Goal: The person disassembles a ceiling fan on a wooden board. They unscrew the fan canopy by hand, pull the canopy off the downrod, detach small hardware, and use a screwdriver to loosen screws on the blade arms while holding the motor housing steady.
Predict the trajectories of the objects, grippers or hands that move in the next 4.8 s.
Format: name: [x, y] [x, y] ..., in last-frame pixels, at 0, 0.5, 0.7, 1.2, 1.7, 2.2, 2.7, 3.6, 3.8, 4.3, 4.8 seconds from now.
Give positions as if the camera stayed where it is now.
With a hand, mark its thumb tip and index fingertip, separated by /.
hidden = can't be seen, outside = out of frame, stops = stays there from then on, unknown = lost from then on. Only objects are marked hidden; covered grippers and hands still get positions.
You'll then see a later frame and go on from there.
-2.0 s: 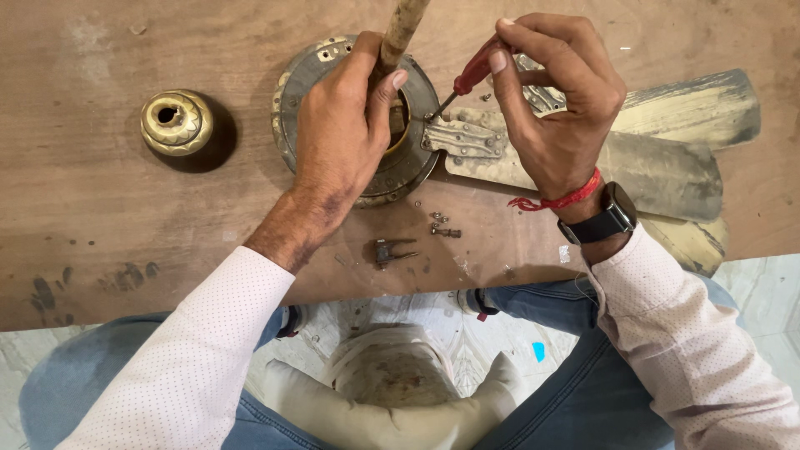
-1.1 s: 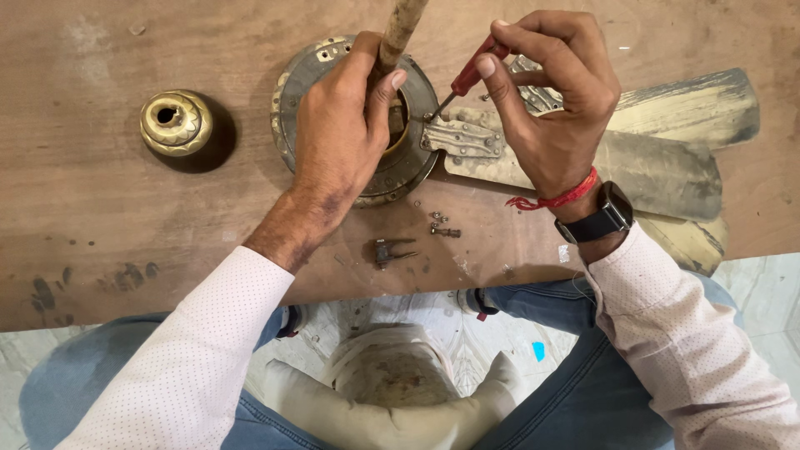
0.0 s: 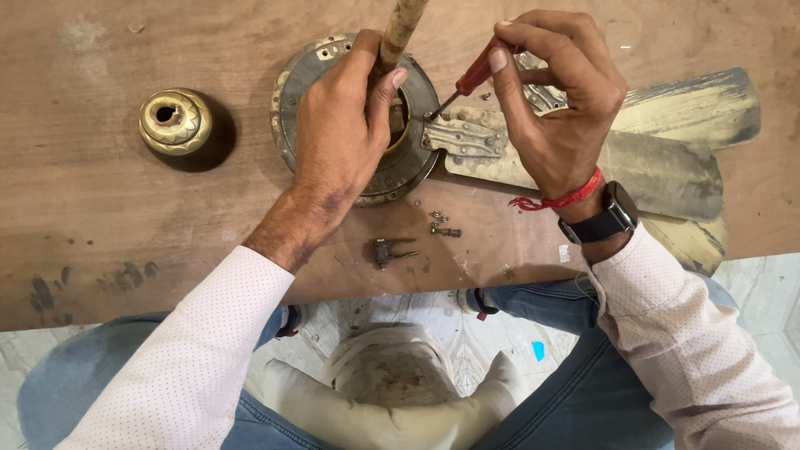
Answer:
red-handled screwdriver: [470, 79] [469, 77] [469, 76] [474, 69] [475, 69] [471, 74] [474, 75] [481, 70] [484, 68] [484, 61] [476, 72]
left hand: [403, 72]/[387, 55] [401, 72]/[389, 53] [401, 73]/[389, 56] [396, 84]/[386, 62] [386, 94]/[374, 67] [388, 115]/[376, 72] [386, 137]/[377, 63] [391, 119]/[372, 65] [390, 108]/[372, 68] [391, 105]/[377, 64] [378, 108]/[373, 70]
right hand: [498, 47]/[502, 24] [491, 50]/[500, 24] [486, 45]/[499, 30] [496, 45]/[502, 22] [493, 49]/[503, 21] [495, 54]/[504, 23] [494, 56]/[507, 31] [520, 57]/[528, 27] [522, 59]/[527, 25] [510, 56]/[511, 24] [502, 61]/[515, 28]

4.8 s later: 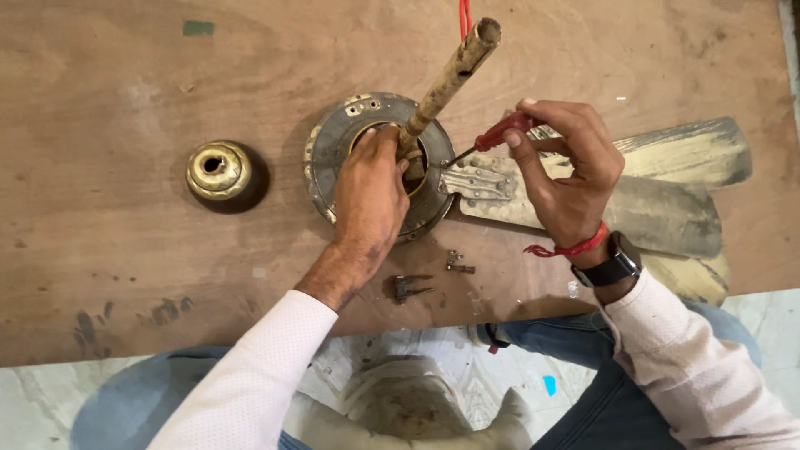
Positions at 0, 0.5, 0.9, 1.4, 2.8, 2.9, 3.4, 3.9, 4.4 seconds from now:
right hand: [513, 128]/[525, 103] [506, 129]/[511, 104] [508, 130]/[514, 110] stops

